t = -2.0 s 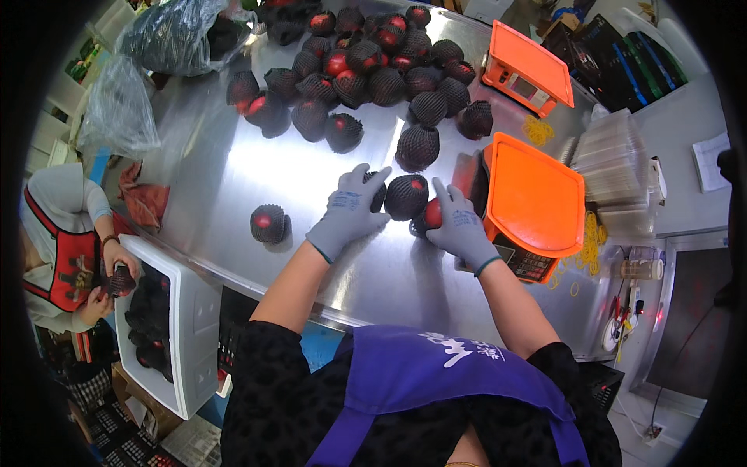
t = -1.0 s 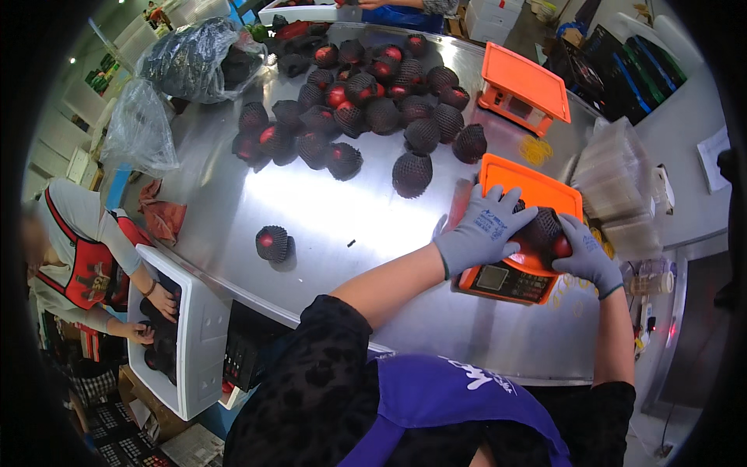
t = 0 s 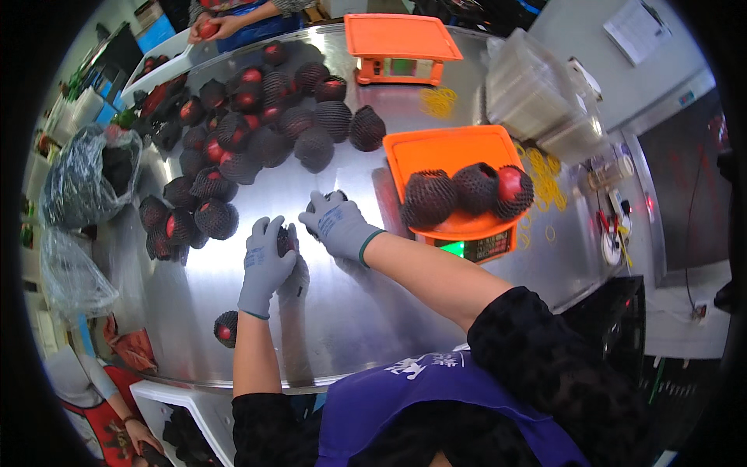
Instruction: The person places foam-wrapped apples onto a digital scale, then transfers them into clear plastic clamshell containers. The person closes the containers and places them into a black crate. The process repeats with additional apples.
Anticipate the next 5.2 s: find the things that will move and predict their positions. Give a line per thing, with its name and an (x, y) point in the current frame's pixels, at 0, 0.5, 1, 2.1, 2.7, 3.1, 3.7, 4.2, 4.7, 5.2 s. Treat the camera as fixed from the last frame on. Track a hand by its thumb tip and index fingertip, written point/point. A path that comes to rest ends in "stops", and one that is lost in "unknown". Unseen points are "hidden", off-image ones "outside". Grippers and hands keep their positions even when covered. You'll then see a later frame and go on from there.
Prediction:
apple in black foam net: (281, 241) (391, 132) (437, 147) stops
large apple in black foam net: (328, 215) (478, 122) (493, 149) stops
apple in black foam net: (228, 329) (228, 329) (228, 329) (293, 263) (292, 274) stops
left hand: (288, 248)/(281, 217) (405, 158)/(391, 101) (410, 145)/(394, 100) (301, 265)/(284, 241) (362, 287)/(352, 275) stops
right hand: (325, 233)/(312, 221) (478, 147)/(467, 102) (539, 156)/(537, 121) (516, 132)/(516, 115) (538, 86)/(535, 84) (543, 81)/(540, 81) (535, 81)/(529, 81) (522, 77)/(523, 79) (527, 73)/(521, 62) (526, 86)/(513, 65)

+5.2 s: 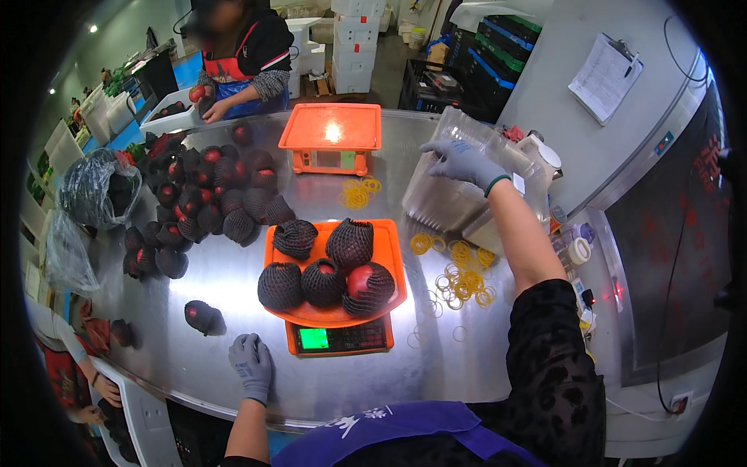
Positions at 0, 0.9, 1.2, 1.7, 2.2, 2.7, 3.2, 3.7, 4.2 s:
three apples in black foam nets: (324, 285) (324, 285) (324, 285) (324, 285) (324, 285) (324, 285) (324, 285) (331, 286) (399, 327)
clear plastic clamshell container: (483, 160) (484, 154) (488, 155) (505, 162) (501, 284) (464, 340) (449, 350) stops
left hand: (260, 346)/(255, 337) (259, 346)/(255, 338) (259, 346)/(254, 338) (259, 346)/(255, 339) (264, 342)/(260, 336) (270, 350)/(262, 336) (291, 304)/(265, 240) (319, 307)/(323, 260) (362, 342)/(386, 300)
right hand: (432, 172)/(424, 150) (442, 146)/(440, 139) (451, 143)/(445, 123) (525, 178)/(521, 169) (517, 369)/(519, 371) (488, 417)/(480, 398) (390, 322)/(413, 261) (356, 311)/(366, 250) (425, 359)/(438, 305)

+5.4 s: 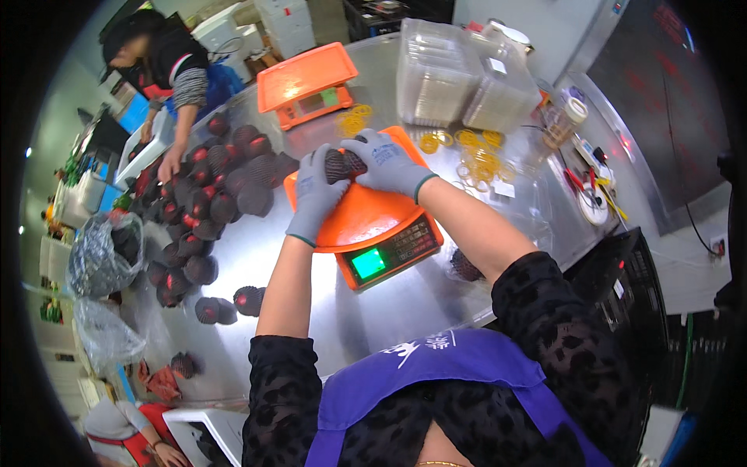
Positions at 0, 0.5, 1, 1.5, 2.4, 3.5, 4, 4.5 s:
apple in black foam net: (330, 167) (490, 216) (485, 234) (480, 237) stops
large apple in black foam net: (358, 160) (526, 213) (515, 235) stops
clear plastic clamshell container: (496, 222) (496, 222) (496, 222) (498, 229) (499, 250) (492, 261) stops
left hand: (341, 181)/(326, 145) (485, 234)/(493, 194) (486, 248)/(480, 219) (446, 263)/(439, 253) (444, 265)/(444, 261) (447, 287)/(454, 298) (453, 278)/(458, 288) (453, 275)/(447, 280)
right hand: (358, 177)/(345, 142) (513, 232)/(519, 194) (507, 253)/(512, 221) (542, 191)/(545, 185) (539, 283)/(538, 279) (492, 208)/(489, 205) (513, 191)/(510, 183) (492, 278)/(488, 272)

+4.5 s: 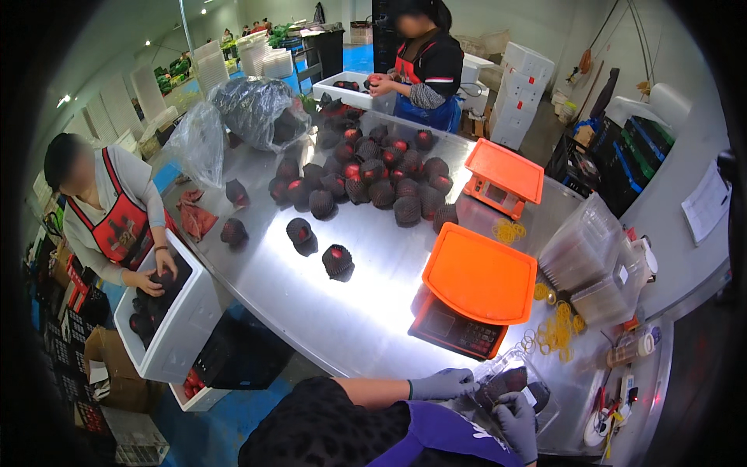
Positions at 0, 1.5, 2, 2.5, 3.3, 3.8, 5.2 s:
three apples in black foam nets: (500, 403) (500, 403) (500, 403) (518, 407) (525, 433) (486, 388) (525, 435)
clear plastic clamshell container: (514, 395) (517, 398) (519, 399) (525, 396) (552, 411) (512, 376) (530, 442)
left hand: (477, 384)/(468, 386) (482, 388)/(475, 394) (483, 387)/(476, 393) (499, 387)/(485, 391) (529, 341)/(528, 352) (536, 329)/(545, 331) (528, 443)/(551, 412)
right hand: (499, 408)/(501, 403) (529, 446)/(534, 436) (525, 440)/(527, 434) (526, 426)/(535, 416) (572, 411)/(574, 401) (563, 355)/(550, 338) outside/(566, 447)

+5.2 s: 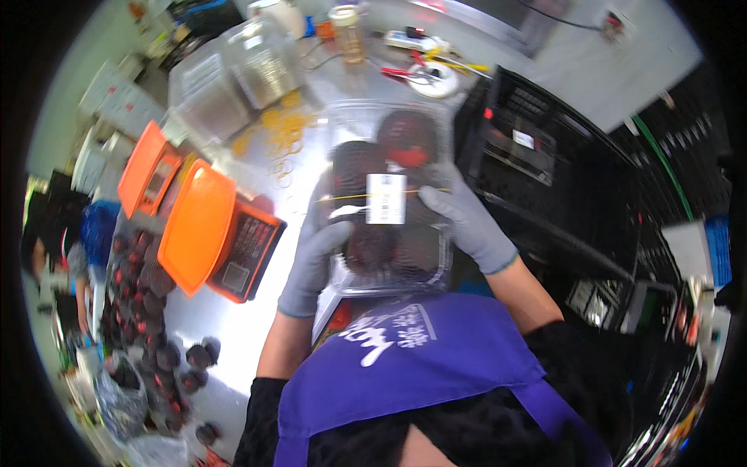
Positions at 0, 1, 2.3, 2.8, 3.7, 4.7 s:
three apples in black foam nets: (364, 210) (208, 236) (192, 236) (183, 230) (497, 155) (507, 202)
clear plastic clamshell container: (385, 198) (208, 212) (187, 221) (183, 218) (519, 147) (511, 194)
yellow rubber band: (391, 193) (201, 208) (180, 217) (261, 189) (524, 144) hidden
left hand: (350, 226)/(344, 170) (176, 251)/(185, 236) (142, 274)/(147, 268) (160, 261)/(163, 246) (470, 139)/(473, 115) (381, 151)/(375, 138)
right hand: (428, 181)/(417, 147) (307, 216)/(300, 198) (328, 290)/(328, 284) (348, 285)/(348, 278) (596, 133)/(568, 114) (537, 163)/(538, 156)

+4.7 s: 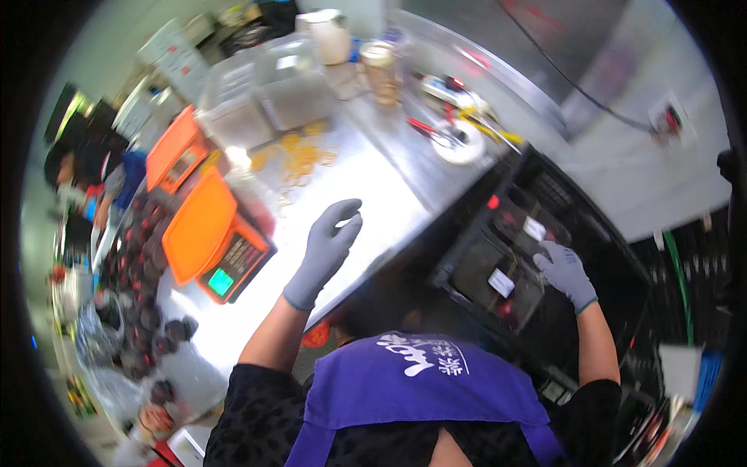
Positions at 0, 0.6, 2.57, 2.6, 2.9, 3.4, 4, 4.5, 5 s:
four apples in black foam nets: hidden (150, 257) (159, 283) (157, 285) (142, 270) (195, 232) (187, 236) stops
apple in black foam net: hidden hidden hidden hidden (127, 306) (127, 306) (176, 361) (170, 334) (175, 346)
left hand: (358, 225)/(359, 207) (197, 347)/(190, 344) (157, 287)/(155, 278) (154, 289)/(153, 279) (138, 278)/(135, 259) (181, 243)/(167, 230) (183, 358)/(177, 353) (204, 324)/(198, 311) (211, 339)/(192, 327)
right hand: (533, 259)/(538, 249) (257, 255)/(241, 231) (181, 275)/(167, 266) (178, 276)/(163, 268) (164, 258)/(143, 249) (232, 218)/(203, 189) (279, 296)/(278, 273) (208, 311)/(213, 313) (207, 340)/(204, 309)

